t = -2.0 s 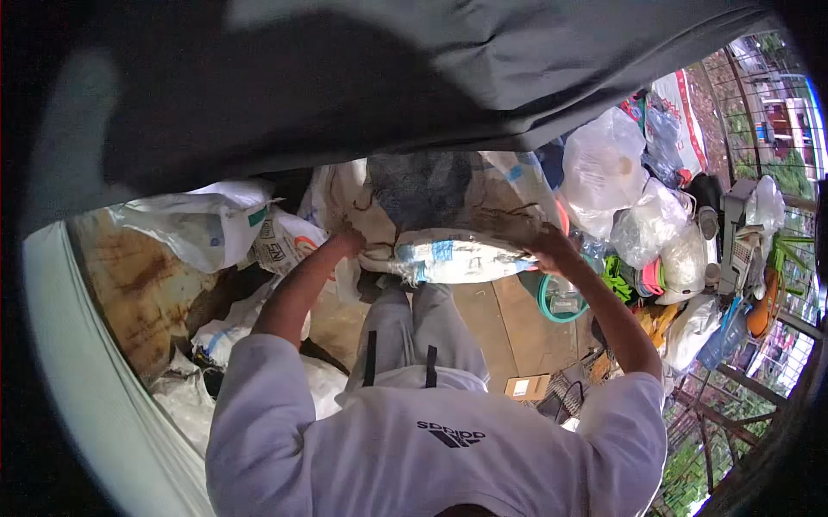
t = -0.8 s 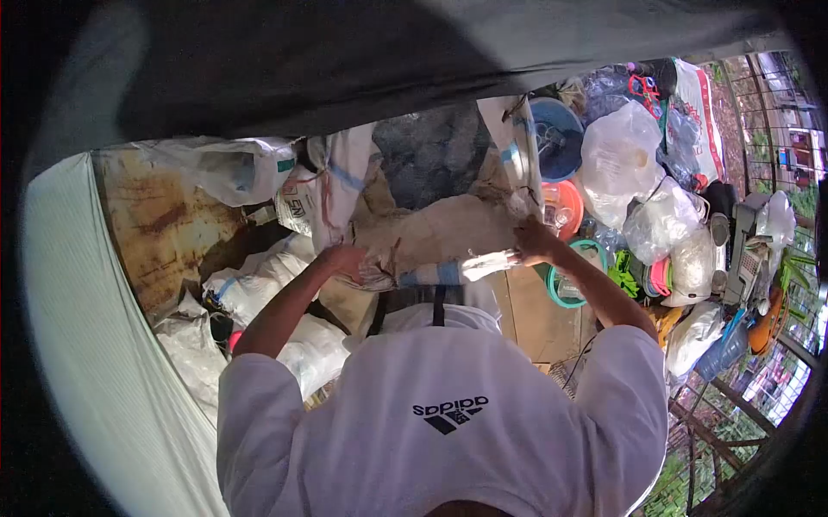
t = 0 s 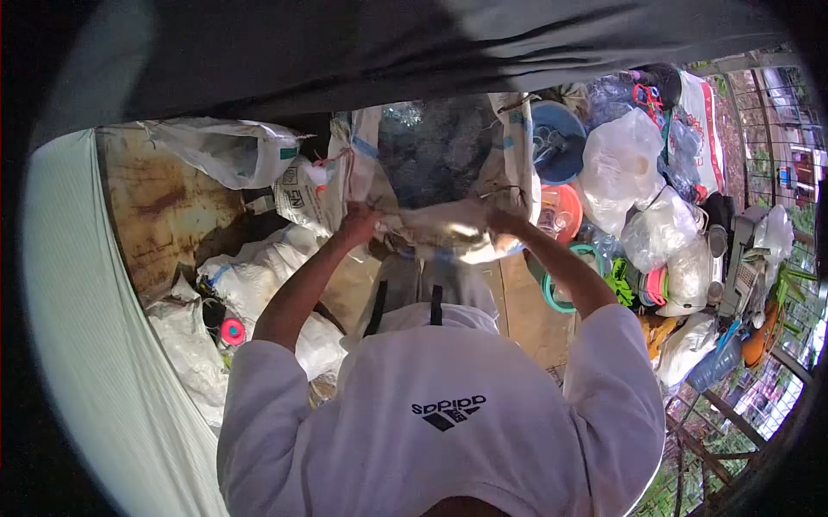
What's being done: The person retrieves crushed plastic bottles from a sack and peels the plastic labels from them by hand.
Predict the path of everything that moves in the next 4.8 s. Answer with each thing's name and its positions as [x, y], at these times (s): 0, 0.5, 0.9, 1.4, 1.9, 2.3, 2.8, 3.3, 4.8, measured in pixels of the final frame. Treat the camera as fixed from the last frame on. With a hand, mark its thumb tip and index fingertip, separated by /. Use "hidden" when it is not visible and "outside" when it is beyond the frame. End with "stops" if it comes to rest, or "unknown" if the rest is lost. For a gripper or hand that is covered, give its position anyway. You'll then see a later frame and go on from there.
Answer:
large white woven sack with blue stripes: [437, 187] [448, 182] [440, 140] [436, 150] [440, 123] outside stops
crushed clear plastic bottle: hidden hidden hidden hidden [435, 117] [432, 129] [406, 118] [415, 160] [413, 232]
left hand: [371, 227]/[377, 216] [395, 249]/[401, 244] [420, 235]/[431, 221] [416, 220]/[424, 205] [407, 220]/[414, 205] [405, 173]/[413, 165] [411, 191]/[399, 178] [394, 243]/[372, 183] [397, 209]/[368, 191]
right hand: [493, 231]/[487, 216] [494, 240]/[493, 235] [443, 159]/[450, 155] [450, 152]/[455, 156] [427, 133]/[426, 135] [471, 180]/[452, 178] [455, 188]/[442, 189] [444, 153]/[451, 88] [421, 208]/[441, 197]

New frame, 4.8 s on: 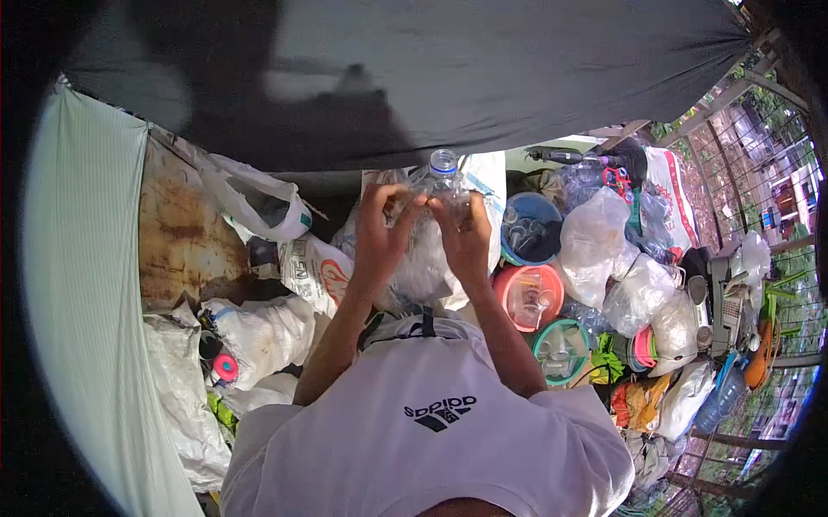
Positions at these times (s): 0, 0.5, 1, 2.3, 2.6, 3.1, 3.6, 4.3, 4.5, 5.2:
crushed clear plastic bottle: [427, 222] [434, 187] [404, 222] [409, 236] [413, 240] [417, 233] [415, 221] [352, 193] [358, 185] [326, 143]
left hand: [420, 202]/[404, 192] [430, 215]/[401, 168] [389, 186]/[388, 177] [413, 215]/[407, 188] [410, 203]/[410, 171] [411, 201]/[420, 171] [413, 196]/[416, 168] [416, 211]/[436, 186] [413, 203]/[418, 169] [401, 189]/[404, 157]
right hand: [432, 207]/[444, 205] [441, 222]/[441, 193] [425, 208]/[435, 176] [413, 203]/[414, 197] [433, 196]/[424, 183] [446, 198]/[443, 185] [437, 198]/[451, 166] [448, 201]/[444, 194] [470, 190]/[450, 190] [450, 207]/[422, 211]

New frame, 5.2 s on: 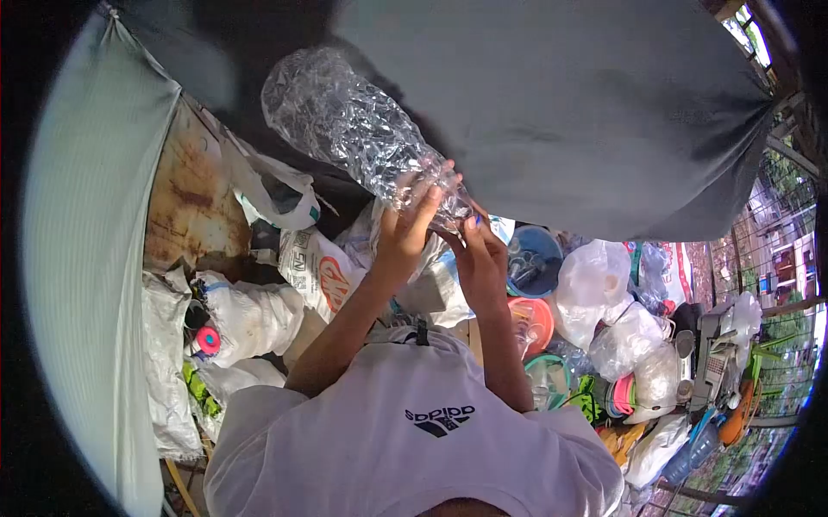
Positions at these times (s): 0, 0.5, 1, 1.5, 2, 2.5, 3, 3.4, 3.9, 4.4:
crushed clear plastic bottle: [369, 138] [359, 137] [388, 123] [390, 126] [380, 135] [376, 133] [369, 135] [366, 144] [358, 155] [373, 152]
left hand: [432, 194]/[439, 166] [421, 193]/[428, 165] [430, 209]/[437, 168] [423, 199]/[434, 160] [432, 228]/[441, 175] [425, 218]/[435, 171] [423, 222]/[433, 178] [416, 229]/[427, 179] [409, 217]/[417, 159] [428, 221]/[431, 173]
right hand: [472, 220]/[445, 220] [460, 227]/[431, 223] [449, 244]/[426, 243] [448, 247]/[424, 245] [449, 256]/[435, 251] [441, 258]/[434, 243] [434, 251]/[431, 240] [433, 243]/[426, 236] [444, 241]/[437, 233] [459, 239]/[448, 232]

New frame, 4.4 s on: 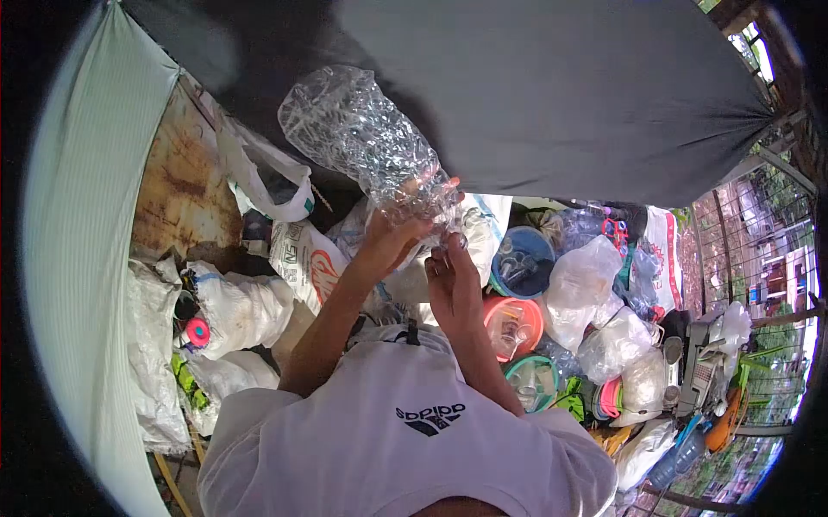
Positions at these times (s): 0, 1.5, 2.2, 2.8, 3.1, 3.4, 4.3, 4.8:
crushed clear plastic bottle: [375, 149] [369, 133] [364, 134] [348, 135] [383, 132] [395, 143] [392, 157] [430, 164]
left hand: [430, 222]/[433, 172] [434, 184]/[418, 148] [427, 179]/[410, 143] [404, 174]/[402, 157] [405, 174]/[388, 152] [419, 178]/[390, 156] [414, 193]/[415, 168] [421, 202]/[413, 169]
right hand: [459, 240]/[447, 232] [454, 231]/[441, 209] [458, 224]/[440, 202] [450, 238]/[437, 220] [437, 224]/[441, 192] [453, 204]/[443, 198] [435, 227]/[437, 232] [448, 212]/[446, 192]

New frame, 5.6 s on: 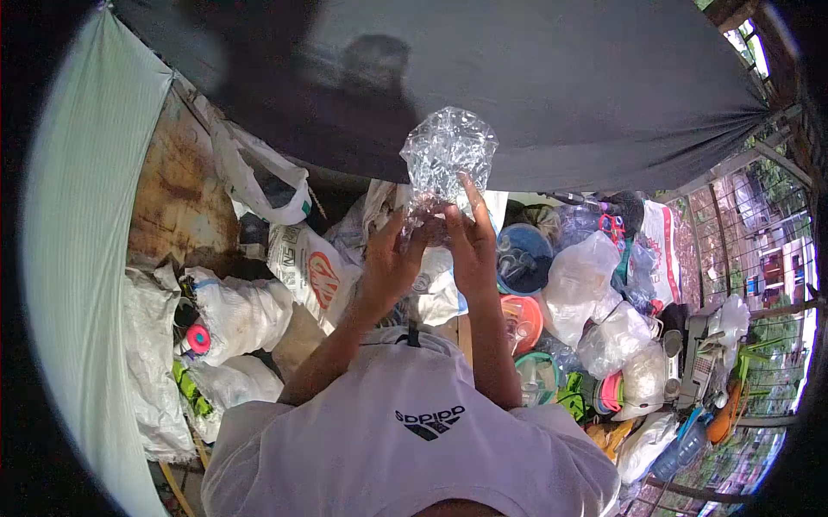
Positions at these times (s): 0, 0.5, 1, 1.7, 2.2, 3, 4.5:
crushed clear plastic bottle: [437, 194] [419, 198] [417, 193] [398, 194] [394, 195] [394, 195] [409, 217]
left hand: [432, 230]/[426, 199] [433, 231]/[423, 201] [421, 223]/[416, 202] [415, 221]/[415, 209] [421, 230]/[412, 206] [398, 211]/[395, 189] [390, 189]/[374, 158]
right hand: [452, 210]/[459, 180] [445, 216]/[452, 187] [435, 235]/[438, 207] [412, 254]/[408, 234] [412, 249]/[406, 243] [403, 246]/[407, 226] [423, 226]/[443, 185]

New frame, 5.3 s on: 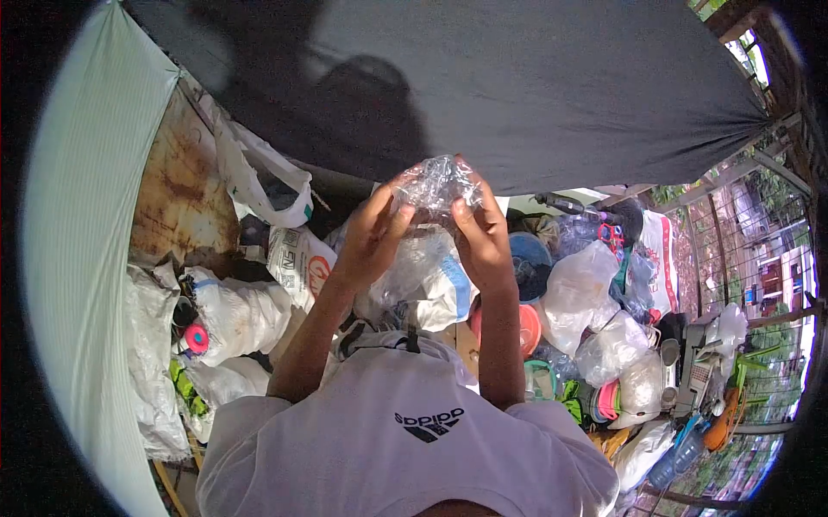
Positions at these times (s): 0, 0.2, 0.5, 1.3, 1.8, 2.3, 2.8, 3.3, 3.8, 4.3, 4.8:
crushed clear plastic bottle: [419, 226] [416, 231] [418, 236] [423, 238] [427, 243] [433, 234] [421, 236] [422, 234] [416, 240] [431, 250] [462, 221]
left hand: [407, 205]/[416, 178] [396, 205]/[404, 184] [396, 214]/[406, 188] [405, 208]/[413, 181] [414, 212]/[416, 201] [423, 215]/[423, 206] [437, 224]/[439, 206] [447, 233]/[450, 211] [443, 232]/[451, 219] [434, 238]/[440, 218] [446, 243]/[441, 224]
right hand: [457, 203]/[454, 168] [451, 210]/[443, 179] [443, 217]/[440, 176] [450, 223]/[452, 192] [447, 223]/[453, 201] [456, 225]/[458, 224] [467, 225]/[471, 226] [470, 231]/[470, 214] [469, 231]/[474, 219] [495, 212]/[483, 205] [484, 237]/[475, 222]

